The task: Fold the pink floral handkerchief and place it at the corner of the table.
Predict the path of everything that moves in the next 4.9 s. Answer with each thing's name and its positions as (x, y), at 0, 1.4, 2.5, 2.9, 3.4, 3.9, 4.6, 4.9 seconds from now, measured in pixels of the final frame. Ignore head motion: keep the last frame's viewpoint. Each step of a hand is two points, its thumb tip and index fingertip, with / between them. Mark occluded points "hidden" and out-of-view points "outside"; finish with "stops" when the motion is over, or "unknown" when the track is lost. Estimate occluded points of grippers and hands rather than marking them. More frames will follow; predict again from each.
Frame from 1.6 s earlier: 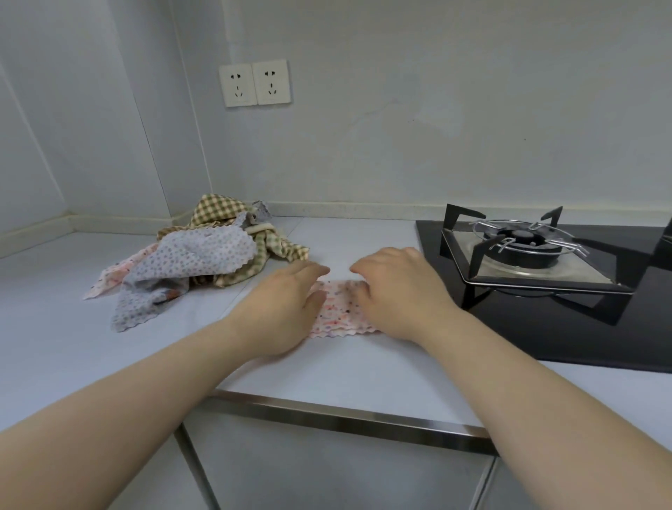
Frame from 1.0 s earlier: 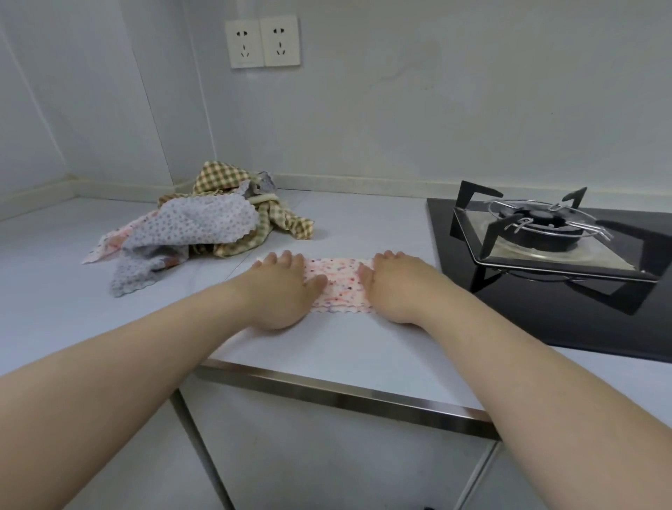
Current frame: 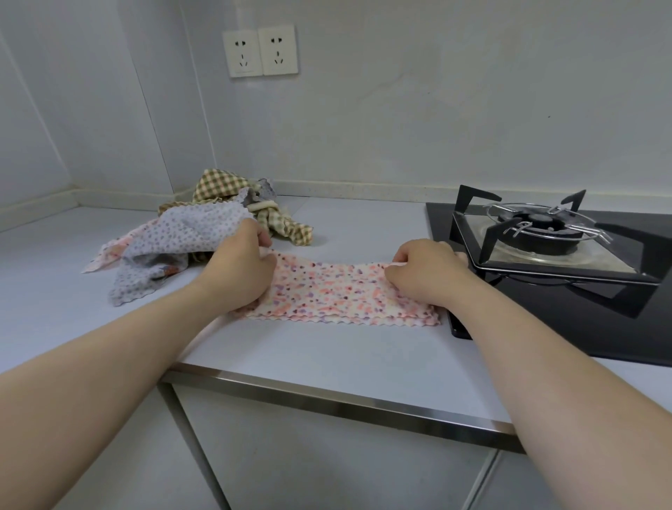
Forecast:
pink floral handkerchief: (334, 292) (335, 279) (308, 275) (317, 287) (321, 285) (302, 255) (290, 254) (294, 256)
left hand: (269, 251)/(265, 243) (349, 220)/(347, 229) (286, 220)/(305, 202) (311, 252)/(319, 241) (324, 263)/(318, 253) (299, 212)/(304, 203) (290, 206)/(291, 184) (290, 195)/(288, 207)
right hand: (392, 265)/(392, 270) (349, 245)/(350, 249) (332, 272)/(347, 278) (329, 279)/(356, 281) (336, 265)/(355, 269) (323, 282)/(356, 258) (331, 269)/(335, 255) (334, 260)/(341, 266)

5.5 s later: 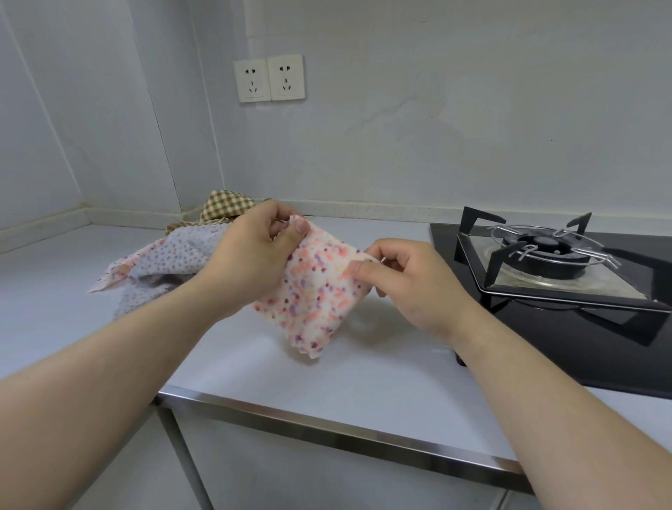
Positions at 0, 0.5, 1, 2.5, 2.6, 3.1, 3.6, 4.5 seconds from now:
pink floral handkerchief: (315, 286) (310, 288) (297, 275) (335, 268) (333, 266) (354, 280) (362, 280) (349, 303)
left hand: (302, 217)/(302, 226) (313, 219)/(296, 216) (278, 234)/(293, 226) (312, 265)/(289, 236) (313, 261)/(289, 229) (333, 267)/(348, 217) (337, 268)/(343, 217) (303, 252)/(322, 274)
right hand: (348, 265)/(363, 284) (349, 260)/(368, 287) (347, 291)/(343, 274) (380, 279)/(361, 286) (376, 285)/(353, 282) (390, 239)/(363, 268) (405, 221)/(391, 255) (390, 236)/(382, 271)

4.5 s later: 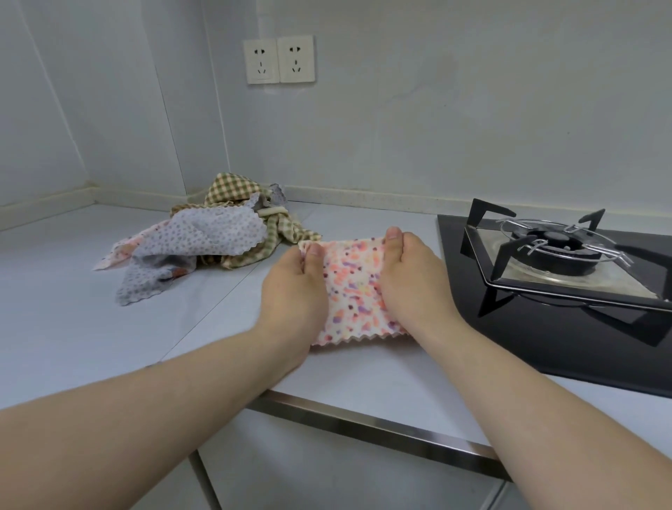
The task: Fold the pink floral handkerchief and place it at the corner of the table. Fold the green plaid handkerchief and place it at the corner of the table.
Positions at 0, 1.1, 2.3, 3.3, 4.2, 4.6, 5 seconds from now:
pink floral handkerchief: (353, 290) outside hidden outside outside outside outside
left hand: (309, 237)/(326, 260) outside unknown
right hand: (397, 223)/(388, 259) outside unknown

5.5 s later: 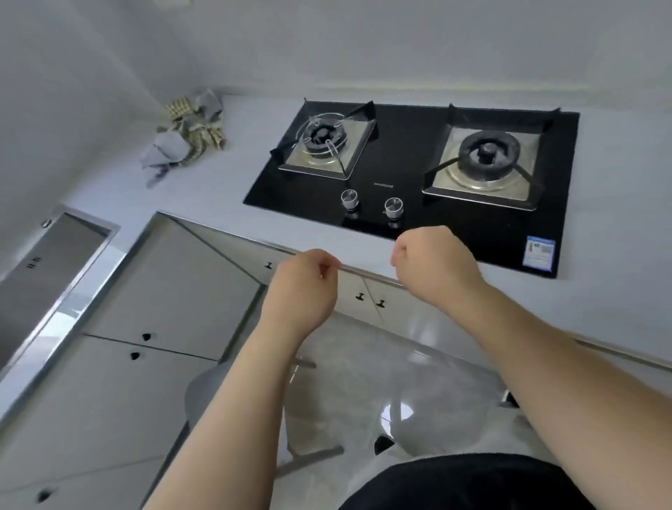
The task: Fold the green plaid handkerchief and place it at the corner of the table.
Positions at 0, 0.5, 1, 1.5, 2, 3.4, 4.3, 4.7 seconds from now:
green plaid handkerchief: (203, 141) (203, 141) (203, 141) (203, 141) (201, 135) (162, 153) (177, 147) (216, 174)
left hand: (326, 264)/(338, 263) (181, 274)/(195, 264) (148, 199)/(158, 195) (174, 156)/(184, 155) (190, 150)/(195, 150) (136, 145)/(139, 133) (143, 129)/(147, 131) (175, 142)/(179, 142)
right hand: (419, 256)/(403, 263) (252, 240)/(252, 256) (193, 169)/(200, 175) (206, 147)/(211, 145) (211, 138)/(209, 138) (146, 131)/(147, 123) (185, 129)/(179, 133) (227, 136)/(226, 140)

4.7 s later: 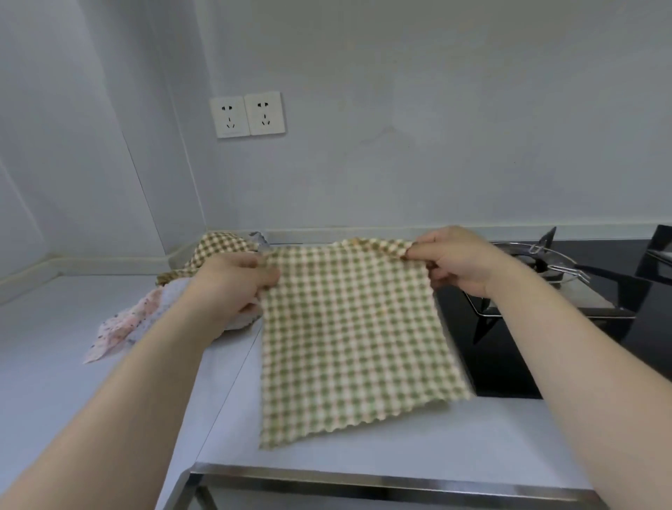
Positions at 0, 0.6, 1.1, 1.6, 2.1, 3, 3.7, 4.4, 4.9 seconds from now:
green plaid handkerchief: (352, 336) (350, 322) (352, 335) (351, 337) (350, 337) (342, 340) (351, 347) (350, 346) (355, 310)
left hand: (279, 273)/(277, 275) (291, 293)/(296, 286) (289, 337)/(294, 325) (279, 366)/(283, 358) (296, 374)/(280, 368) (314, 326)/(284, 311) (284, 324)/(289, 318) (265, 307)/(288, 306) (305, 254)/(319, 251)
right hand: (405, 255)/(406, 262) (413, 278)/(396, 276) (404, 316)/(404, 316) (418, 345)/(403, 331) (414, 350)/(401, 332) (369, 321)/(382, 301) (396, 313)/(398, 314) (394, 320)/(394, 305) (400, 309)/(376, 292)

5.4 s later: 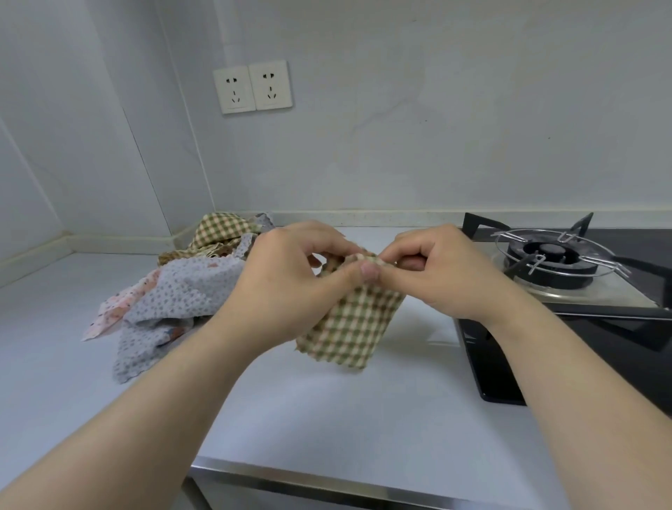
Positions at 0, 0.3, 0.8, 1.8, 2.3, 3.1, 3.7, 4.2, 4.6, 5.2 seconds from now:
green plaid handkerchief: (354, 312) (332, 291) (327, 301) (360, 288) (335, 295) (338, 314) outside hidden hidden outside
left hand: (375, 262)/(368, 256) (322, 232)/(327, 235) (293, 246)/(302, 249) (329, 272)/(339, 271) (290, 253)/(300, 266) (297, 277)/(305, 300) outside unknown
right hand: (362, 269)/(368, 277) (357, 305)/(388, 300) (346, 282)/(367, 301) (376, 234)/(376, 237) (369, 240)/(367, 272) (374, 271)/(370, 300) outside unknown

